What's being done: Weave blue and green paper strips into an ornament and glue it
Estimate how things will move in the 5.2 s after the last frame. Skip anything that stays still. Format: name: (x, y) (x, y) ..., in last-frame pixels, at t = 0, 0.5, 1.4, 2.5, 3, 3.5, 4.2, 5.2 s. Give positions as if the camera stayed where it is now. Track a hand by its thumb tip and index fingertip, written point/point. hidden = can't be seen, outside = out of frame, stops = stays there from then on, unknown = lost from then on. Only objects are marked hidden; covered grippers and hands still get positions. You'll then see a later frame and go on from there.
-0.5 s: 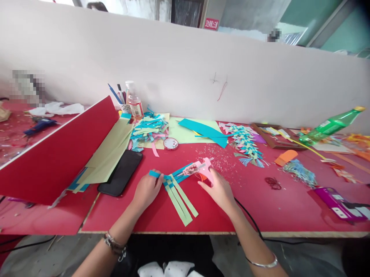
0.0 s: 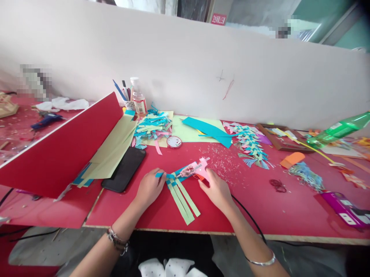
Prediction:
pink hot glue gun: (199, 168) (202, 168) (215, 164) (230, 160) (226, 164) (233, 165) stops
left hand: (166, 173)/(164, 182) (165, 173)/(164, 182) (166, 173)/(164, 181) (166, 173)/(163, 182) (172, 179)/(172, 179) (171, 183)/(175, 180) stops
right hand: (201, 180)/(204, 169) (207, 178)/(207, 169) (221, 174)/(221, 165) (228, 168)/(234, 161) (221, 163)/(219, 160) (188, 184)/(178, 176) (206, 175)/(195, 168) (206, 173)/(199, 165)

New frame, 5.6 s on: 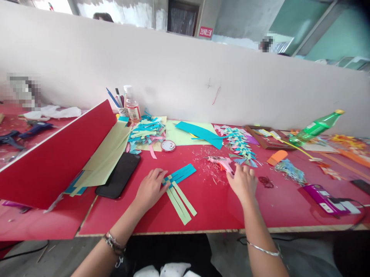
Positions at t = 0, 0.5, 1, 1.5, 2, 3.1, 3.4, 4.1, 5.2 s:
woven blue and green paper ornament: (172, 183) (172, 184) (169, 188) (167, 175) (165, 170) (170, 179) (168, 177) (169, 180) (158, 168)
pink hot glue gun: (225, 165) (243, 164) (244, 169) (245, 169) (234, 169) stops
scissors with red and yellow handles: (195, 138) (195, 138) (195, 138) (195, 138) (195, 138) (195, 138) (195, 138) (191, 134) (184, 147)
left hand: (169, 184)/(168, 174) (168, 188)/(169, 173) (169, 181)/(167, 184) (168, 169)/(165, 173) (164, 165)/(163, 167) (171, 174)/(166, 177) (170, 171)/(165, 176) (169, 173)/(166, 178) (155, 163)/(156, 165)
right hand: (229, 171)/(233, 168) (246, 173)/(248, 174) (250, 178)/(252, 180) (248, 177)/(250, 176) (239, 176)/(240, 174) (237, 164)/(235, 161) (199, 146)/(197, 143) (193, 137)/(195, 133) (201, 143)/(198, 143)

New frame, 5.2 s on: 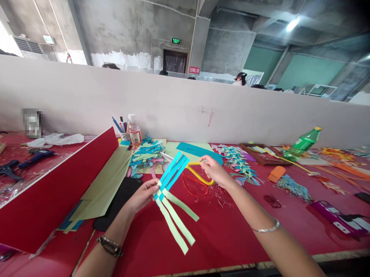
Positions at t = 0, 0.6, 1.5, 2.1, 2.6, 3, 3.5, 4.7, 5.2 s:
woven blue and green paper ornament: (162, 192) (164, 186) (165, 183) (167, 179) (156, 174) (155, 175) stops
scissors with red and yellow handles: (188, 168) (196, 199) (211, 170) (209, 173) (191, 189) (189, 190) (189, 189) (189, 191) (200, 180)
left hand: (160, 187)/(161, 188) (164, 181)/(165, 182) (163, 179)/(162, 181) (168, 179)/(165, 183) (158, 174)/(155, 176) (155, 174)/(154, 177) (156, 175)/(155, 177) (159, 177)/(159, 178) (158, 174)/(156, 178)
right hand: (203, 163)/(200, 164) (206, 213)/(208, 203) (206, 179)/(210, 175) (199, 186)/(202, 182) (193, 198)/(195, 191) (192, 199)/(193, 191) (190, 200)/(193, 191) (190, 202)/(193, 196) (198, 187)/(207, 192)

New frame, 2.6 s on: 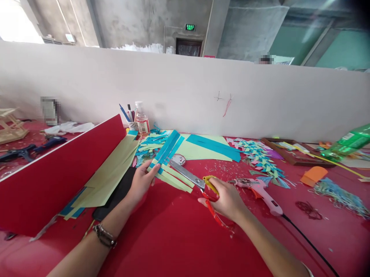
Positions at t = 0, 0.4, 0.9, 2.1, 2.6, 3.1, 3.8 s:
woven blue and green paper ornament: (160, 165) (159, 166) (159, 166) (162, 168) (160, 168) (152, 160) (152, 161)
scissors with red and yellow handles: (201, 185) (199, 187) (200, 186) (199, 188) (214, 176) (208, 182) (196, 187)
left hand: (162, 165)/(160, 167) (159, 165)/(159, 168) (160, 166)/(159, 168) (163, 169)/(164, 170) (162, 165)/(160, 170) (157, 163)/(153, 161) (159, 164)/(156, 164)
right hand: (203, 197)/(205, 188) (202, 197)/(202, 187) (199, 198)/(203, 187) (199, 200)/(202, 193) (209, 184)/(220, 191) (201, 192)/(207, 192) (196, 198)/(200, 187)

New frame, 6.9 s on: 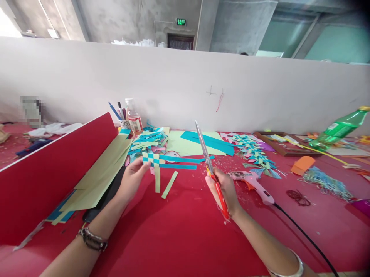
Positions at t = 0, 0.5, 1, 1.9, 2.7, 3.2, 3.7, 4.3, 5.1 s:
woven blue and green paper ornament: (153, 159) (146, 162) (147, 165) (147, 166) (145, 162) (145, 162) (147, 164) (148, 165) (145, 158)
scissors with red and yellow handles: (210, 167) (202, 169) (202, 186) (201, 189) (200, 187) (195, 186) (195, 188) (195, 189) (200, 176)
left hand: (151, 163)/(151, 166) (143, 165)/(139, 170) (143, 167)/(137, 175) (146, 166)/(142, 173) (142, 161)/(136, 170) (142, 162)/(139, 170) (145, 164)/(141, 172) (147, 164)/(141, 173) (143, 158)/(139, 160)
right hand: (204, 177)/(211, 183) (199, 194)/(200, 185) (205, 201)/(209, 193) (203, 203)/(215, 198) (202, 201)/(214, 197) (197, 202)/(199, 185) (197, 204)/(201, 190) (197, 203)/(202, 192) (198, 184)/(210, 186)

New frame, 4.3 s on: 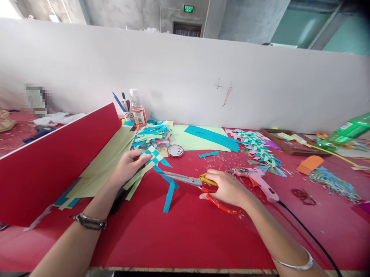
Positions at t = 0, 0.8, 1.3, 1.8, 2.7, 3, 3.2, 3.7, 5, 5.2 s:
woven blue and green paper ornament: (153, 156) (150, 150) (186, 174) (195, 175) (156, 145) (152, 143) (150, 142) (153, 143) (156, 145) (157, 145)
scissors with red and yellow handles: (198, 182) (205, 170) (203, 168) (221, 162) (211, 162) (199, 175) (197, 176) (198, 177) stops
left hand: (151, 156)/(145, 164) (147, 150)/(143, 151) (184, 185)/(183, 187) (176, 170)/(176, 163) (153, 151)/(154, 153) (145, 147)/(147, 150) (144, 147)/(145, 152) (148, 150)/(147, 151) (152, 152)/(150, 155) (153, 152)/(150, 155)
right hand: (200, 196)/(205, 185) (202, 178)/(214, 180) (192, 187)/(197, 188) (203, 172)/(210, 174) (204, 176)/(208, 178) (196, 184)/(203, 183) (194, 186)/(201, 182) (196, 186)/(205, 186) (198, 186)/(208, 186) (199, 186)/(210, 186)

